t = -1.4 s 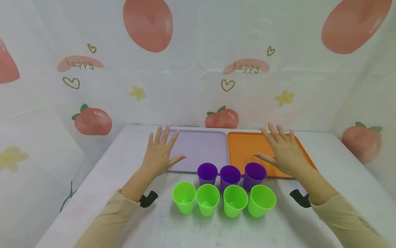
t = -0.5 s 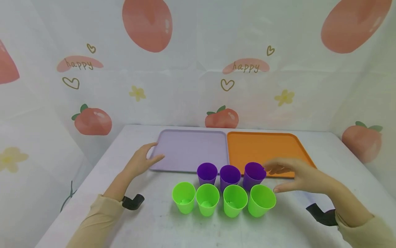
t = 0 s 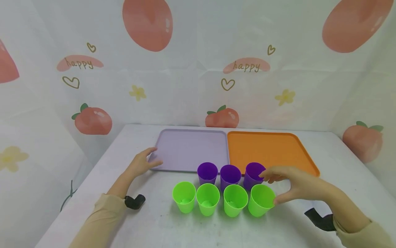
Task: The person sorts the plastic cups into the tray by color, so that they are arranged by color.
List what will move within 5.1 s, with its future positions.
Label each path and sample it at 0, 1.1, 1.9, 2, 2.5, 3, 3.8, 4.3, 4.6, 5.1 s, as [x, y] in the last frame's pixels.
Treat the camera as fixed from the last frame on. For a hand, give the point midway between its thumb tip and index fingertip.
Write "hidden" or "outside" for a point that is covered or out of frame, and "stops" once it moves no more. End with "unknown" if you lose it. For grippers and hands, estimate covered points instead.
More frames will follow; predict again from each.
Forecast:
green plastic cup: [262, 200] [260, 200] [263, 191] [264, 190] [262, 181] [257, 168] [238, 148] [219, 143] [210, 142] [195, 141]
right hand: [267, 192] [260, 198] [263, 191] [264, 190] [262, 180] [257, 168] [237, 147] [217, 142] [207, 140] [191, 139]

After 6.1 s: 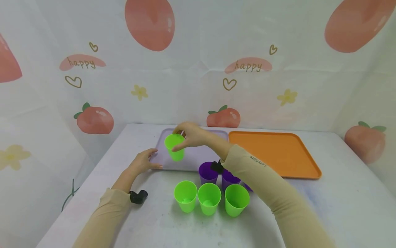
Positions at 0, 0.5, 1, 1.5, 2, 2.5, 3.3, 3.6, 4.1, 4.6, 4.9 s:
green plastic cup: [176, 147] [174, 151] [171, 154] stops
right hand: [170, 144] [168, 148] [166, 151] [166, 146] [180, 135] [206, 147] [239, 171] [242, 179] [245, 191] [243, 199] [241, 199]

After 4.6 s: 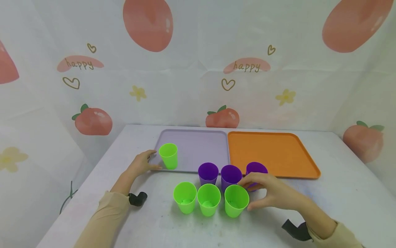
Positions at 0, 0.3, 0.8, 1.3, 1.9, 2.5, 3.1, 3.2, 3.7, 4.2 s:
green plastic cup: [236, 200] [236, 200] [236, 201] [236, 200] [239, 199] [243, 195] [245, 188] [245, 185] [244, 177] [241, 160]
right hand: [242, 199] [241, 200] [238, 202] [239, 202] [241, 199] [243, 194] [247, 189] [247, 186] [245, 177] [243, 159]

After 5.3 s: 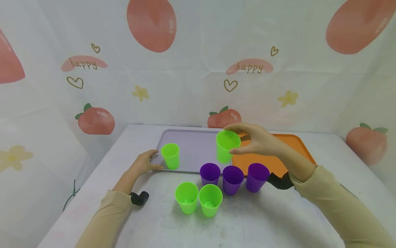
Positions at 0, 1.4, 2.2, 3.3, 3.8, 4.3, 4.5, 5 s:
green plastic cup: [227, 145] [202, 144] [193, 146] [190, 151] [190, 153] [189, 156] stops
right hand: [226, 142] [200, 140] [191, 142] [187, 147] [187, 149] [186, 152] [185, 152] [187, 142]

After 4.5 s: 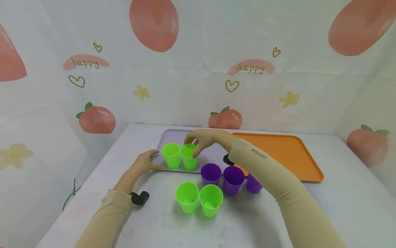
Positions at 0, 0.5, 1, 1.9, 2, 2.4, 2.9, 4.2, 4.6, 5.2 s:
right hand: [186, 152] [188, 142] [201, 129] [223, 155] [223, 158] [223, 172] [217, 189] [210, 199] stops

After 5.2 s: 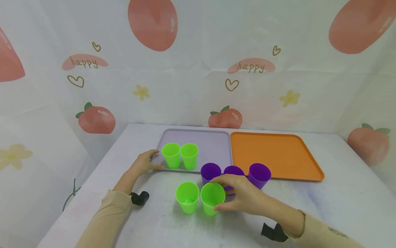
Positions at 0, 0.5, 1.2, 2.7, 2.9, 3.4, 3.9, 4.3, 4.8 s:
green plastic cup: [212, 198] [215, 194] [219, 182] [228, 153] [229, 150] [224, 146] [219, 144] [214, 145] [211, 146]
right hand: [211, 198] [213, 193] [220, 181] [230, 150] [230, 147] [224, 142] [219, 140] [214, 139] [210, 140]

